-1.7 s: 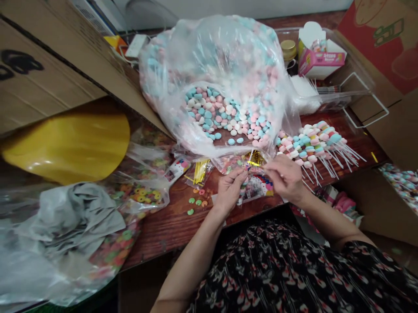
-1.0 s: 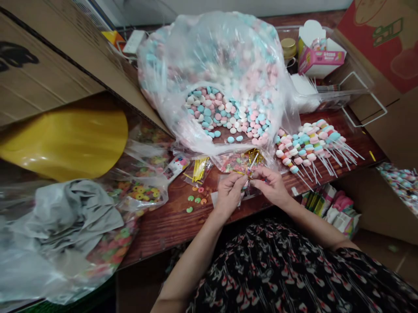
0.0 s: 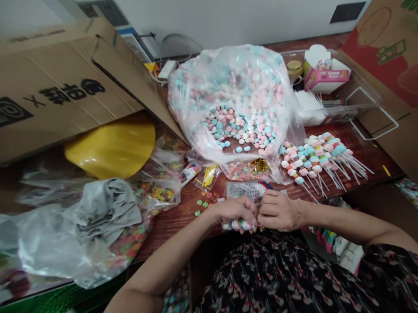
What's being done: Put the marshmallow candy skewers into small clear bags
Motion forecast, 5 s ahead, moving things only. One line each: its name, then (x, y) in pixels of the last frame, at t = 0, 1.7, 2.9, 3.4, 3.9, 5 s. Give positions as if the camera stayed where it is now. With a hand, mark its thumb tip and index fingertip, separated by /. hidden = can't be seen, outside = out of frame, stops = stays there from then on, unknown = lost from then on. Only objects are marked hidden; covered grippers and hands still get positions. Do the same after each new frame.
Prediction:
pastel marshmallow skewer: hidden (307, 171) (309, 182) (302, 184) (305, 187) (287, 184)
right hand: (263, 224)/(261, 223) (294, 185)/(290, 185) (332, 191)/(330, 192) (315, 188)/(315, 193) (319, 190)/(323, 198) (304, 190)/(304, 193)

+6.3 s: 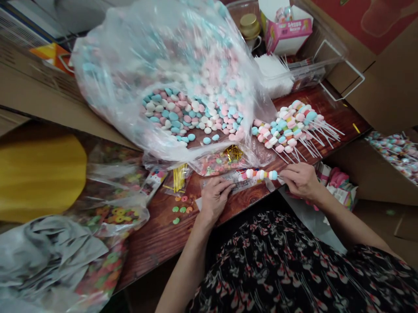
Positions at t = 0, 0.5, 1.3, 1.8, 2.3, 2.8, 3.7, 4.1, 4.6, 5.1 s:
pastel marshmallow skewer: (262, 175) (267, 177) (265, 178) (258, 185) (251, 181) (253, 189) (248, 186) (248, 187) (249, 193) (249, 195)
small clear printed bag: (238, 181) (238, 181) (239, 181) (240, 184) (237, 184) (243, 202) (241, 195) (237, 194) (243, 196) (247, 204)
left hand: (233, 186)/(235, 184) (233, 186)/(235, 186) (234, 185)/(236, 184) (236, 187)/(237, 185) (236, 189)/(242, 178) (253, 216)/(253, 207) (249, 202)/(245, 198) (254, 204)/(250, 192) (260, 205)/(250, 200) (263, 222)/(250, 212)
right hand: (283, 176)/(280, 177) (288, 177)/(286, 179) (286, 184)/(284, 184) (281, 183)/(275, 184) (274, 178)/(267, 178) (270, 175)/(267, 177) (267, 171)/(271, 173) (271, 175)/(275, 178) (266, 187)/(270, 187) (258, 180)/(263, 180)

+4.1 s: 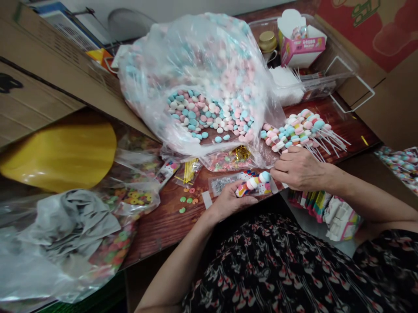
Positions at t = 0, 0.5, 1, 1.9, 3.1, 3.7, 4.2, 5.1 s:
pastel marshmallow skewer: (253, 183) (254, 190) (253, 191) (250, 187) (250, 186) (247, 185) (222, 162) (200, 164)
small clear printed bag: (241, 190) (247, 193) (250, 200) (238, 196) (244, 194) (238, 189) (201, 161) (173, 158)
left hand: (257, 201)/(254, 190) (262, 203)/(253, 198) (264, 219)/(252, 208) (251, 210)/(254, 182) (257, 206)/(256, 189) (254, 201)/(257, 183) (195, 169)/(191, 145) (189, 149)/(191, 157)
right hand: (275, 174)/(279, 178) (270, 185)/(274, 186) (263, 177)/(268, 178) (269, 175)/(268, 178) (270, 175)/(269, 177) (265, 181)/(263, 183) (246, 171)/(240, 170) (227, 173)/(221, 170)

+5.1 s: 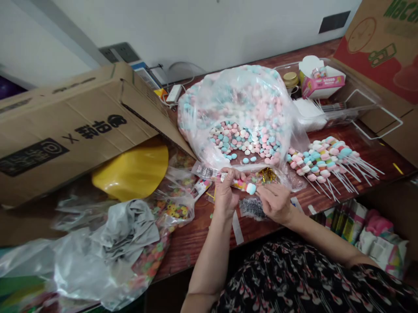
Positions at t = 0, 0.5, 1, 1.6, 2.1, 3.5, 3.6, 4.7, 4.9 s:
pastel marshmallow skewer: (239, 183) (231, 184) (227, 175) (265, 206) (272, 200) (256, 182) (256, 181) (264, 174) (269, 176)
small clear printed bag: (221, 177) (218, 180) (225, 174) (265, 204) (272, 200) (256, 181) (256, 179) (264, 172) (269, 174)
left hand: (235, 171)/(233, 177) (228, 174)/(228, 184) (248, 181)/(251, 188) (274, 211)/(267, 223) (274, 207)/(271, 209) (256, 200)/(254, 205) (256, 199)/(254, 204) (265, 192)/(264, 196) (269, 195)/(267, 200)
right hand: (261, 193)/(255, 190) (256, 192)/(253, 195) (249, 188)/(253, 198) (265, 204)/(262, 205) (272, 198)/(252, 187) (280, 167)/(277, 167) (277, 166)/(275, 167) (273, 181)/(269, 180) (271, 188)/(269, 190)

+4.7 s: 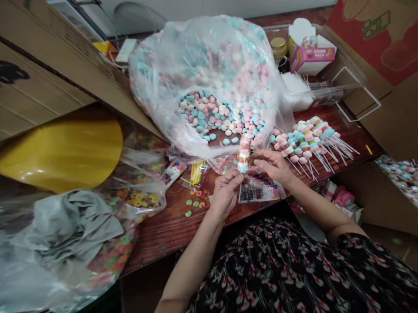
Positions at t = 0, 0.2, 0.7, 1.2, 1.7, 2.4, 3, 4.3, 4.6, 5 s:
pastel marshmallow skewer: (244, 156) (249, 159) (257, 157) (256, 160) (254, 164) (266, 169) (288, 230) (275, 218) (263, 197) (248, 172)
small clear printed bag: (244, 155) (250, 156) (257, 156) (256, 158) (254, 162) (267, 168) (290, 230) (276, 218) (264, 197) (248, 171)
gold twist tie: (250, 162) (253, 167) (249, 174) (247, 175) (244, 177) (250, 182) hidden hidden hidden (252, 188)
left hand: (245, 176)/(244, 180) (249, 179)/(247, 184) (249, 179)/(250, 182) (248, 181)/(250, 182) (247, 181)/(246, 188) (252, 185)/(249, 194) (261, 222)/(262, 221) (253, 207)/(246, 212) (241, 197)/(241, 200) (261, 221)/(272, 212)
right hand: (254, 163)/(249, 163) (252, 171)/(250, 173) (259, 176)/(252, 177) (253, 180)/(244, 166) (253, 180)/(247, 163) (251, 184)/(258, 187) (268, 221)/(263, 217) (256, 201)/(259, 203) (251, 192)/(247, 191) (255, 185)/(257, 188)

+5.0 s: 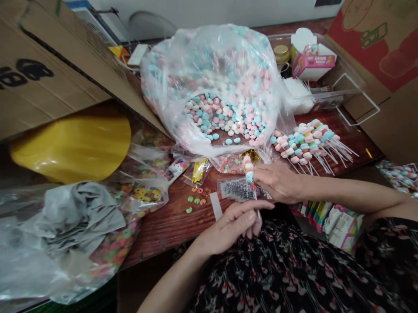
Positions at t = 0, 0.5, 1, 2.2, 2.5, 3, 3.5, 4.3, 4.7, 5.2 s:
pastel marshmallow skewer: (249, 170) (258, 215) (240, 181) outside hidden hidden hidden hidden hidden hidden
small clear printed bag: (249, 168) (259, 217) (240, 181) outside hidden hidden hidden hidden hidden hidden
blue-ended marshmallow skewer: hidden hidden hidden (325, 134) (325, 134) (325, 134) (324, 134) (342, 114) (275, 174) (272, 182)
small clear printed bag: (240, 189) (240, 189) (240, 189) (240, 189) (240, 189) (240, 189) (240, 189) (246, 179) stops
left hand: (260, 215)/(272, 208) (246, 171)/(246, 159) (242, 186)/(243, 172) (166, 291)/(165, 298) (252, 203)/(256, 196) (243, 187)/(247, 185) (246, 184)/(246, 185) (244, 185)/(245, 186) (241, 183)/(244, 185) (245, 183)/(245, 184)
right hand: (256, 182)/(257, 185) (254, 190)/(260, 196) (246, 176)/(250, 179) (283, 172)/(282, 171) (281, 177)/(276, 176) (337, 151)/(332, 148) (335, 145)/(332, 146) (349, 145)/(340, 147) (303, 177)/(299, 179) (300, 183)/(295, 185)

